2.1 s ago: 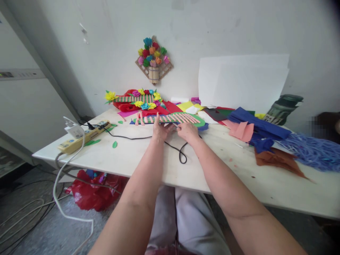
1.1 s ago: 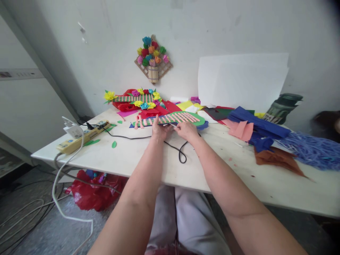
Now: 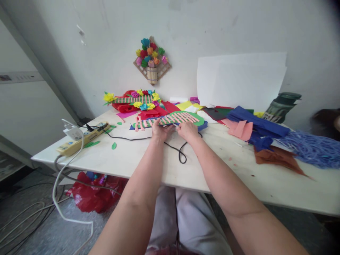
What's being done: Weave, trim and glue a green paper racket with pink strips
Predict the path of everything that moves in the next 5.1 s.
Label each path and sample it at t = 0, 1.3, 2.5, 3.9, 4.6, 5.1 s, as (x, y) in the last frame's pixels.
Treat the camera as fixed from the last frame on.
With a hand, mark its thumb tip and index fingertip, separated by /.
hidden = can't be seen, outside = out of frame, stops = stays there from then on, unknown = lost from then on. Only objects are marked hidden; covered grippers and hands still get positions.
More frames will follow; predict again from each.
black-handled scissors: (181, 128) (175, 130) (173, 131) (177, 129) (179, 128) hidden
right hand: (177, 128)/(179, 128) (169, 129)/(171, 130) (168, 130)/(170, 130) (172, 127)/(174, 128) (176, 128)/(179, 128) (171, 124)/(173, 124)

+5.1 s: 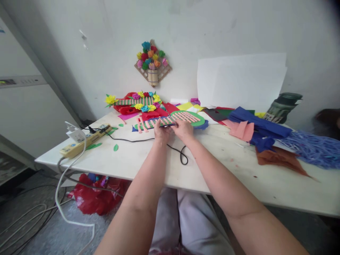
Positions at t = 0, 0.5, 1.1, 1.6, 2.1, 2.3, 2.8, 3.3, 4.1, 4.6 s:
right hand: (173, 126)/(174, 125) (172, 125)/(172, 126) (171, 125)/(172, 126) (171, 125)/(172, 127) (172, 124)/(172, 127) (174, 122)/(174, 123) (178, 118)/(180, 118) (174, 134)/(176, 131) (172, 127)/(174, 130) (172, 125)/(174, 131)

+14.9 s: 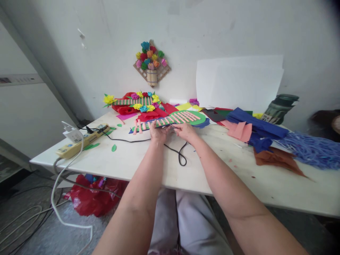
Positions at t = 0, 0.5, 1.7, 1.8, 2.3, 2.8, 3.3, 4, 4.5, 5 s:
black-handled scissors: (182, 131) (182, 131) (182, 131) (182, 131) (182, 131) (182, 131) (183, 131) (182, 128) (179, 140) (177, 141)
left hand: (155, 120)/(160, 117) (156, 120)/(160, 116) (156, 120)/(160, 117) (157, 120)/(160, 117) (158, 119)/(162, 117) (158, 119)/(163, 116) (159, 119)/(163, 116) (156, 119)/(161, 118) (161, 122)/(161, 120) (161, 123)/(161, 125)
right hand: (175, 130)/(172, 125) (175, 129)/(172, 125) (175, 130)/(171, 126) (175, 130)/(171, 126) (174, 130)/(172, 127) (175, 129)/(173, 127) (176, 130)/(173, 128) (176, 127)/(175, 129) (172, 132)/(171, 134) (172, 132)/(172, 132)

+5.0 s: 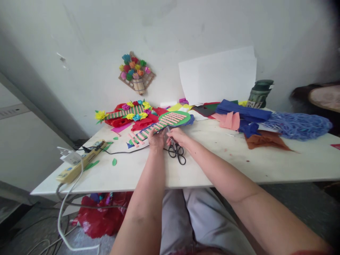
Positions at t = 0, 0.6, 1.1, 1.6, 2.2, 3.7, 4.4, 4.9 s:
left hand: (155, 129)/(155, 131) (156, 128)/(157, 128) (156, 128)/(158, 124) (157, 128)/(162, 126) (159, 128)/(161, 128) (158, 129)/(158, 127) (160, 129)/(161, 125) (157, 129)/(157, 128)

